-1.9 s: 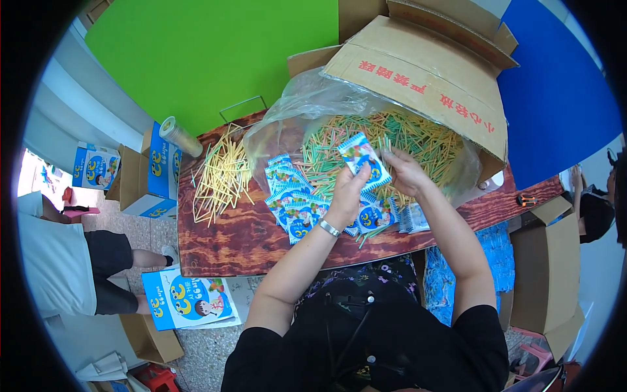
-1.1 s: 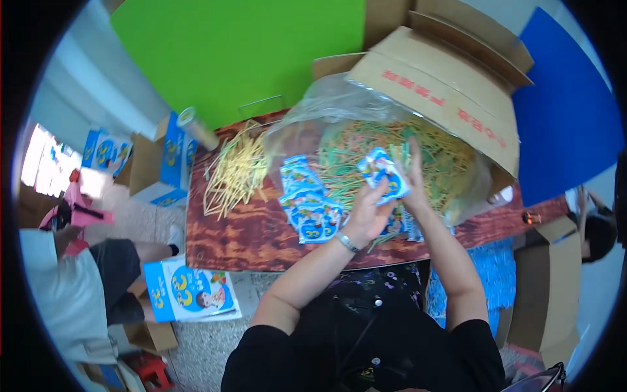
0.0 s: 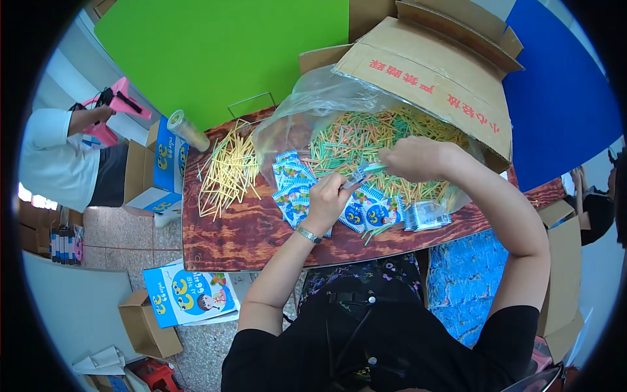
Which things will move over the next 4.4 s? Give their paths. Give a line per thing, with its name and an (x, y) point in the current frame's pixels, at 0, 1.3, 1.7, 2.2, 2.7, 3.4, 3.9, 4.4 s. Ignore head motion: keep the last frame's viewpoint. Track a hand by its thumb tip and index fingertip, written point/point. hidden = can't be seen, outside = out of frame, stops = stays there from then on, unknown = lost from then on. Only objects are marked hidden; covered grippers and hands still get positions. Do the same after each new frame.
blue candy packet: (353, 180) (309, 232) (306, 224) (307, 225) (308, 223) hidden hidden hidden
stack of blue candy packets: (295, 189) (295, 189) (297, 199) (287, 196) (290, 191) (275, 220) (279, 223) (275, 228)
left hand: (355, 187)/(344, 186) (305, 236)/(299, 235) (301, 228)/(293, 228) (303, 227)/(294, 226) (305, 224)/(293, 223) (303, 229)/(261, 207) (300, 235)/(284, 215) (300, 244)/(281, 218)
right hand: (389, 172)/(393, 162) (345, 200)/(340, 190) (334, 208)/(335, 196) (318, 194)/(315, 189) (297, 156)/(291, 150) (291, 207)/(274, 193) (313, 234)/(295, 201) (305, 245)/(296, 199)

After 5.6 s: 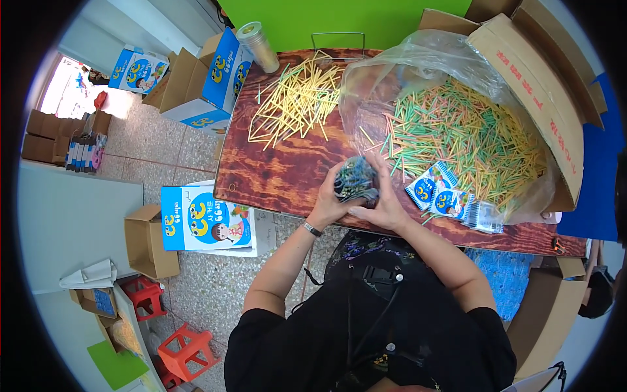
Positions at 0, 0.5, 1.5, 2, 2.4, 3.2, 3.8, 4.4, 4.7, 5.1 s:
stack of blue candy packets: (356, 182) (353, 188) (524, 332) (510, 343) (512, 328) (515, 323) (519, 320) (519, 324) (520, 322) (511, 317)
left hand: (363, 200)/(347, 162) (356, 206)/(341, 166) (463, 293)/(503, 276) (480, 239)/(494, 235) (476, 240)/(492, 235) stops
right hand: (354, 210)/(378, 153) (355, 205)/(361, 162) (473, 301)/(505, 296) (491, 333)/(502, 346) (492, 322)/(504, 334) (496, 317)/(504, 333) (507, 300)/(507, 308) (508, 296)/(509, 306) (500, 312)/(502, 327) (495, 311)/(498, 322)

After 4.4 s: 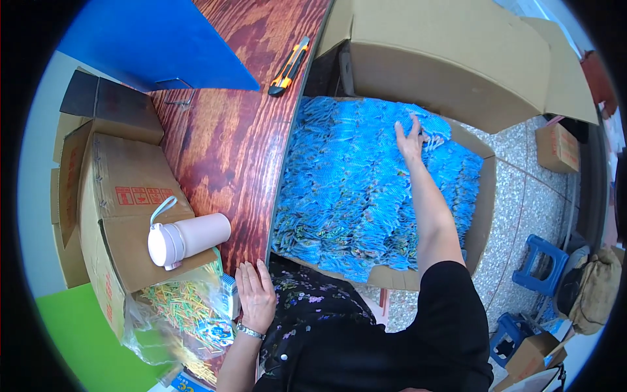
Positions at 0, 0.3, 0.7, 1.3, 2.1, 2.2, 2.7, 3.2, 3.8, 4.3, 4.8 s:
blue candy packet: hidden hidden hidden hidden hidden hidden hidden (215, 340) (206, 345) (201, 336) (204, 340)
left hand: (260, 287)/(255, 263) (259, 287)/(252, 264) (261, 286)/(254, 263) (263, 284)/(255, 262) (263, 286)/(257, 263) (264, 284)/(257, 261) (272, 269)/(261, 250) (259, 343)/(251, 338) (216, 341)/(201, 339) (218, 332)/(222, 330) (210, 341)/(212, 339)
right hand: (392, 124)/(412, 114) (417, 138)/(444, 126) (420, 131)/(438, 121) (425, 132)/(445, 119) (406, 141)/(413, 137) (409, 144)/(415, 139) (414, 161)/(418, 157) (227, 313)/(218, 308) (201, 331)/(198, 329) (201, 340)/(196, 333) (155, 251)/(151, 239)

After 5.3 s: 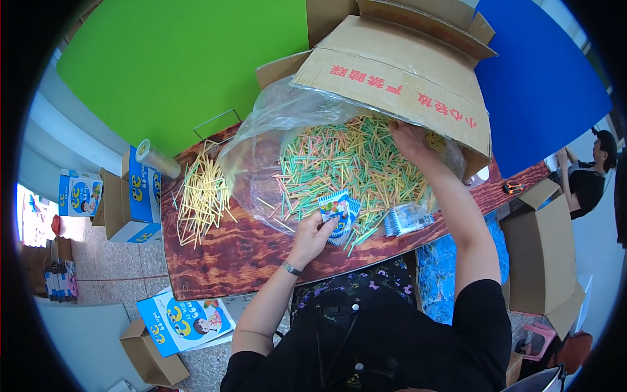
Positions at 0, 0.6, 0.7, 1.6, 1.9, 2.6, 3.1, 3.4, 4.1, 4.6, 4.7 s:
blue candy packet: (336, 211) (335, 197) (336, 199) (338, 212) (334, 213) (331, 213) (338, 213) (336, 219) (328, 209) (322, 206) (322, 206)
bunch of colored candy sticks: hidden hidden hidden hidden hidden (386, 165) (397, 175) (385, 181) (348, 200) (326, 197) hidden
left hand: (336, 220)/(338, 214) (338, 205)/(341, 198) (336, 208)/(339, 201) (334, 220)/(336, 215) (330, 220)/(332, 217) (328, 219)/(330, 212) (329, 220)/(329, 215) (333, 221)/(326, 221) (326, 212)/(321, 204) (330, 216)/(320, 198) (335, 219)/(321, 197)
right hand: (393, 124)/(397, 119) (381, 147)/(379, 149) (383, 148)/(383, 140) (382, 166)/(387, 155) (391, 152)/(391, 146) (380, 152)/(373, 154) (405, 187)/(405, 181) (412, 216)/(412, 213) (372, 206)/(372, 198) (350, 213)/(333, 185) (347, 212)/(324, 181)

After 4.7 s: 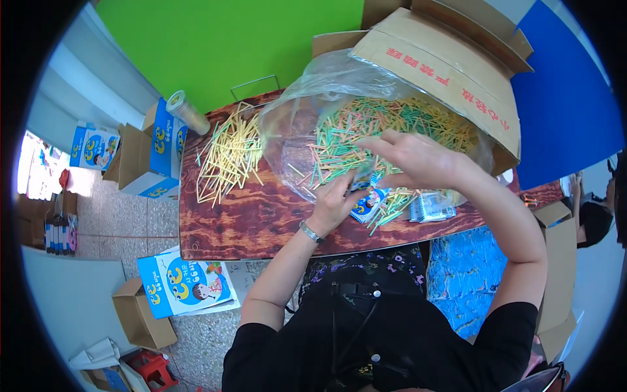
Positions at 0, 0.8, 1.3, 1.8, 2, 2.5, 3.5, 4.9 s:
blue candy packet: (361, 176) (295, 139) (300, 140) stops
blue candy packet: (368, 204) (368, 204) (371, 192) (377, 184) (381, 181) (369, 182) (369, 174) (338, 168)
left hand: (367, 194)/(359, 169) (300, 139)/(298, 139) (353, 185)/(348, 166) (372, 194)/(362, 196) (369, 192)/(357, 192) (363, 193)/(352, 195) (365, 180)/(357, 174) (348, 176)/(341, 162)
right hand: (385, 185)/(368, 152) (374, 188)/(383, 172) (382, 183)/(383, 175) (381, 187)/(384, 179) (392, 174)/(388, 165) (411, 105)/(417, 98) (406, 167)/(411, 160) (371, 168)/(361, 149)

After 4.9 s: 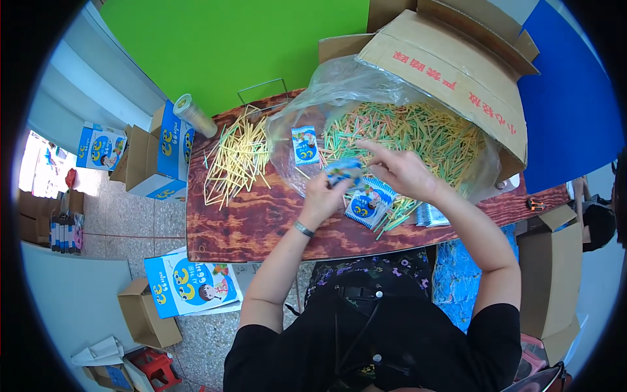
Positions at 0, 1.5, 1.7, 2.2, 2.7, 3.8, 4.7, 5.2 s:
blue candy packet: (343, 173) (307, 147) stops
blue candy packet: (368, 204) (374, 177) (375, 178) (373, 176) (378, 179) (379, 179) (372, 173) (317, 160)
bunch of colored candy sticks: hidden hidden hidden hidden (424, 141) (408, 167) hidden hidden
left hand: (353, 181)/(347, 166) (371, 189)/(360, 189) (372, 191)/(361, 191) (371, 189)/(359, 189) (374, 190)/(365, 191) (374, 185)/(365, 180) (374, 185)/(369, 168) (311, 157)/(314, 157)
right hand: (376, 173)/(366, 155) (401, 154)/(399, 142) (421, 132)/(420, 119) (427, 124)/(425, 120) (420, 135)/(414, 138) (409, 180)/(418, 179) (394, 175)/(378, 140) (383, 194)/(386, 174)

